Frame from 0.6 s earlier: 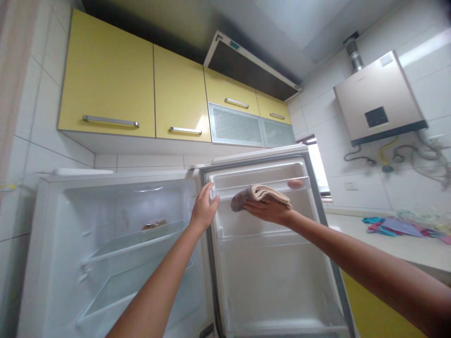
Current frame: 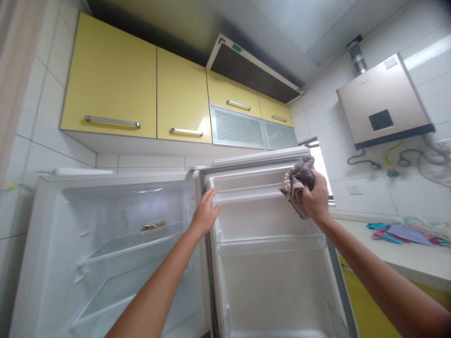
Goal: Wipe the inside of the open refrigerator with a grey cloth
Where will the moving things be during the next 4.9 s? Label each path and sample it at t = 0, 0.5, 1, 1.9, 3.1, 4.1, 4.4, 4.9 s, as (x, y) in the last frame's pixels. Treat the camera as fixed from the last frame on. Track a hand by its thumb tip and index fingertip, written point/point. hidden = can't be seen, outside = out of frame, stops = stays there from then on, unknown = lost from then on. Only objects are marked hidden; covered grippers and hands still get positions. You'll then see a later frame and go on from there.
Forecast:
grey patterned cloth: (297, 185) (246, 187) (228, 190) (234, 196) (290, 190) (234, 177) (237, 190) (273, 185)
left hand: (217, 204)/(218, 191) (218, 206)/(218, 191) (218, 188)/(211, 180) (243, 190)/(239, 192) (296, 196)/(287, 188) (229, 177)/(237, 174) (232, 188)/(237, 190) (270, 177)/(268, 179)
right hand: (303, 182)/(307, 169) (245, 178)/(238, 173) (219, 187)/(222, 188) (298, 188)/(292, 180) (308, 188)/(301, 180) (304, 189)/(301, 181) stops

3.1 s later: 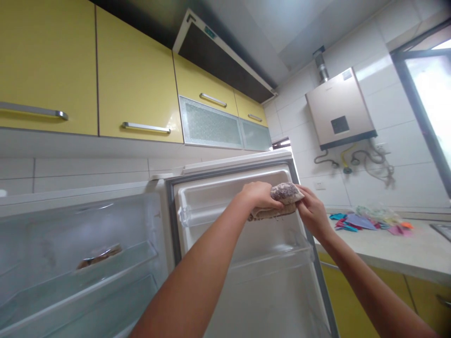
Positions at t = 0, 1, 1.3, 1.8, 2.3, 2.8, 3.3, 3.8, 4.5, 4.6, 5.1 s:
grey patterned cloth: (278, 201) (212, 189) (216, 204) (258, 195) (276, 184) (244, 190) (211, 198) (267, 184) (230, 195) (213, 203) (216, 207)
left hand: (286, 209)/(273, 198) (206, 190)/(216, 185) (210, 202)/(216, 204) (254, 187)/(252, 188) (272, 176)/(275, 174) (239, 182)/(240, 182) (199, 190)/(205, 187) (256, 177)/(260, 173) (223, 187)/(226, 186) (208, 195)/(211, 195) (214, 213)/(221, 209)

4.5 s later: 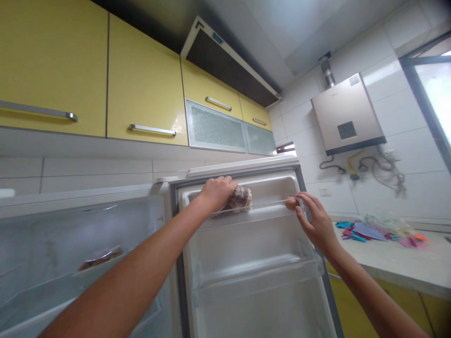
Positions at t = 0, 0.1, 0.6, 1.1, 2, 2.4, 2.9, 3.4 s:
grey patterned cloth: (235, 201) (217, 208) (221, 212) (249, 208) (275, 202) (234, 208) (214, 212) (184, 183)
left hand: (228, 192)/(231, 191) (213, 200)/(215, 200) (219, 220)/(225, 214) (251, 217)/(256, 208) (272, 209)/(277, 203) (236, 216)/(239, 211) (212, 217)/(213, 214) (180, 189)/(181, 182)

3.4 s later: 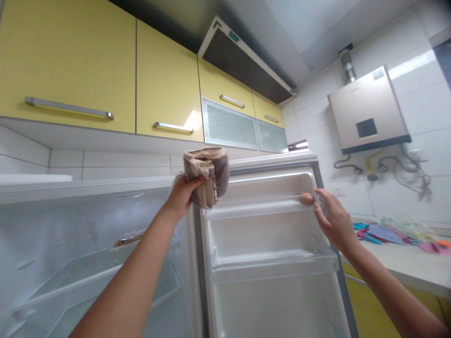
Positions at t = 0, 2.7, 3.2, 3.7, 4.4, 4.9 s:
grey patterned cloth: (208, 175) outside outside outside outside outside
left hand: (207, 179)/(205, 173) outside outside outside outside outside

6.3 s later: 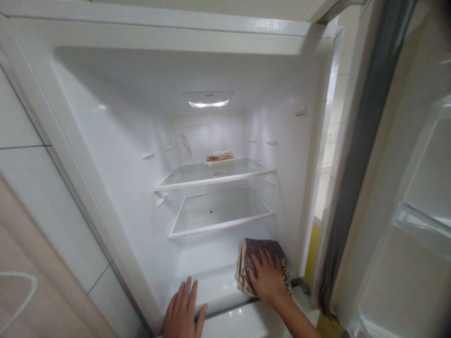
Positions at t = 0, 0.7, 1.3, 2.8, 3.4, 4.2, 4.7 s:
grey patterned cloth: (263, 266) (215, 254) (208, 281) (239, 273) (268, 274) (249, 233) (261, 256)
left hand: (201, 304)/(198, 281) (199, 303)/(199, 281) (195, 315)/(194, 288) (196, 309)/(197, 286) (200, 305)/(198, 285) stops
right hand: (248, 268)/(250, 254) (199, 262)/(204, 248) (188, 309)/(188, 283) (227, 285)/(227, 264) (257, 288)/(257, 263) (242, 238)/(243, 228) (253, 265)/(250, 250)

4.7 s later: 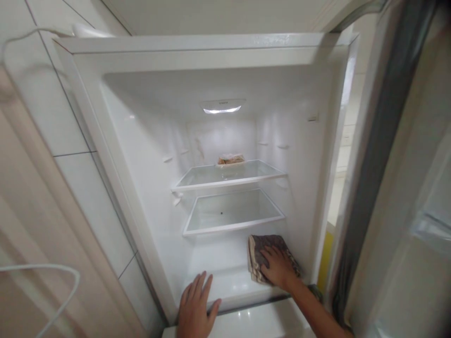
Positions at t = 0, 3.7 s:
grey patterned cloth: (271, 258) (233, 255)
right hand: (264, 267)/(261, 251) (221, 261)/(222, 248)

